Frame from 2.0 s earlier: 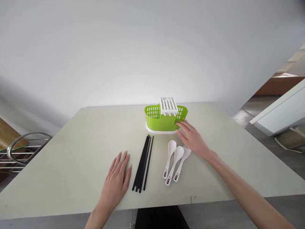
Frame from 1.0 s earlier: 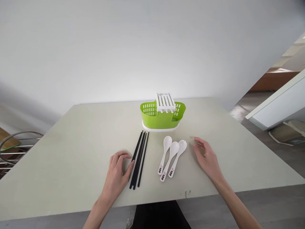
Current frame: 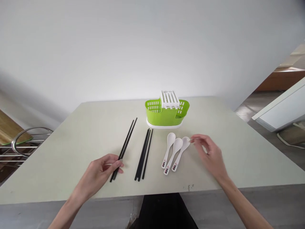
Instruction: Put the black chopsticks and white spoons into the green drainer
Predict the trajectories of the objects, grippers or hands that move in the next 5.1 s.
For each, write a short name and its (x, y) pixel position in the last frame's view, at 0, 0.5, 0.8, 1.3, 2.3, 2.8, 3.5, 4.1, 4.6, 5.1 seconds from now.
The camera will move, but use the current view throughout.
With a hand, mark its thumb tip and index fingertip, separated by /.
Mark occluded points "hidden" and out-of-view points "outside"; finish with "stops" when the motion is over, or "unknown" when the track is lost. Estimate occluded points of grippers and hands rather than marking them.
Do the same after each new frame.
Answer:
pair of black chopsticks: (123, 149) (155, 172) (154, 174) (153, 169) (154, 105) stops
pair of black chopsticks: (142, 155) (142, 155) (142, 155) (142, 155) (142, 155) (142, 155) (142, 155) (136, 155) (116, 157) (134, 162)
left hand: (122, 162)/(120, 165) (154, 185)/(148, 190) (153, 189)/(148, 198) (148, 181)/(145, 188) (113, 162)/(116, 166) (114, 160)/(117, 165) (134, 164)/(134, 164) (131, 161)/(130, 162) (107, 165)/(107, 170) (132, 179)/(133, 183)
right hand: (194, 141)/(191, 139) (152, 154)/(151, 169) (149, 162)/(150, 174) (166, 148)/(164, 157) (150, 93)/(153, 97) (154, 87)/(155, 85) (170, 153)/(164, 153) (172, 162)/(166, 163) (167, 173)/(162, 175) (142, 171)/(139, 164)

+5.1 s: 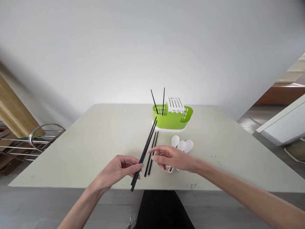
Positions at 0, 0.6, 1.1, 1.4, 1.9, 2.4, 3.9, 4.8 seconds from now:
pair of black chopsticks: (144, 155) (148, 162) (138, 164) (150, 138) (157, 97) (162, 100) (164, 105) (164, 105)
pair of black chopsticks: (152, 155) (152, 155) (152, 155) (152, 155) (152, 155) (152, 155) (152, 155) (147, 149)
left hand: (143, 166)/(142, 172) (145, 174)/(144, 181) (133, 179)/(132, 185) (132, 154)/(136, 163) (128, 148)/(130, 155) (130, 148)/(130, 155) (136, 149)/(135, 155) (148, 153)/(146, 157)
right hand: (153, 159)/(149, 156) (149, 146)/(143, 154) (144, 142)/(143, 150) (157, 121)/(157, 129) (156, 86)/(157, 92) (161, 88)/(161, 94) (169, 111)/(165, 108) (179, 157)/(176, 158)

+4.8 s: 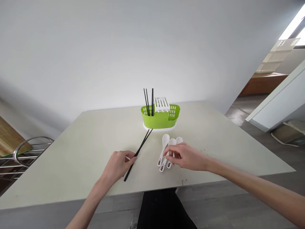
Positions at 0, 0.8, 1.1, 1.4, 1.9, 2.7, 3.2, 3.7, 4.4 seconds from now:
pair of black chopsticks: (137, 153) (145, 164) (140, 167) (142, 142) (145, 99) (147, 107) stops
white spoon: (178, 143) (178, 143) (178, 143) (178, 143) (178, 143) (178, 143) (178, 143) (175, 152) (156, 96)
left hand: (137, 157)/(136, 162) (145, 172)/(145, 178) (140, 174)/(138, 182) (133, 163)/(132, 175) (119, 166)/(121, 173) (120, 164)/(121, 172) (121, 165)/(123, 169) (121, 165)/(122, 169) (120, 166)/(121, 171)
right hand: (165, 158)/(164, 159) (143, 145)/(142, 153) (141, 136)/(146, 147) (139, 120)/(145, 129) (137, 86)/(143, 92) (139, 94)/(139, 90) (180, 141)/(179, 138) (178, 140)/(180, 144) (167, 82)/(168, 86)

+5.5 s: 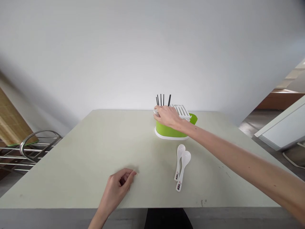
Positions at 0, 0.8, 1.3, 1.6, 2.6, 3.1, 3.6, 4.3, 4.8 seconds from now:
white spoon: (183, 169) (183, 169) (187, 171) (192, 140) (159, 113) (159, 113) (155, 113) (160, 113) (160, 113)
right hand: (157, 114)/(157, 113) (194, 153)/(192, 151) (186, 155)/(191, 160) (199, 125)/(200, 132) (158, 113)/(159, 111) (162, 114)/(160, 114) (154, 115)/(156, 116) (162, 145)/(155, 143) (177, 160)/(175, 157)

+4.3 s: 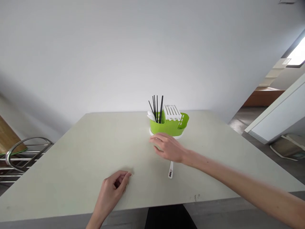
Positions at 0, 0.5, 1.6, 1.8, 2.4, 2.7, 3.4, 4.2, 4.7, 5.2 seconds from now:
green drainer with white rack: (169, 125) (169, 125) (169, 125) (169, 125) (169, 125) (169, 125) (169, 124) (165, 119) stops
white spoon: (172, 167) (172, 167) (166, 110) (160, 116) (161, 119) stops
left hand: (131, 174)/(131, 180) (132, 173)/(131, 178) (131, 173)/(131, 178) (131, 173)/(130, 179) (131, 173)/(130, 180) (130, 173)/(130, 179) (131, 173)/(130, 177) (132, 174)/(131, 178) (136, 165)/(135, 168) (138, 167)/(134, 156)
right hand: (155, 145)/(149, 144) (171, 159)/(169, 156) (169, 103)/(167, 104) (164, 111)/(161, 115) (160, 121)/(159, 121) (179, 124)/(176, 116) (177, 139)/(177, 126) (179, 142)/(181, 130) (193, 154)/(191, 145) (193, 155)/(192, 146)

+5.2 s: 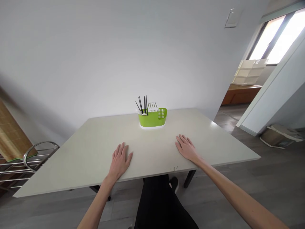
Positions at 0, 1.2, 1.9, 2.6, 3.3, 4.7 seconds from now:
green drainer with white rack: (152, 117) (152, 117) (152, 118) (152, 123) (151, 130) (149, 125)
pair of black chopsticks: (141, 109) (141, 109) (141, 109) (141, 109) hidden (87, 151)
pair of black chopsticks: (146, 109) (146, 109) (146, 109) (146, 109) hidden (88, 152)
pair of black chopsticks: (142, 109) (142, 109) (142, 109) (142, 109) hidden (87, 152)
right hand: (176, 143)/(176, 137) (170, 138)/(171, 129) (161, 129)/(158, 119) (161, 135)/(158, 125) (165, 145)/(161, 133) (158, 139)/(157, 127)

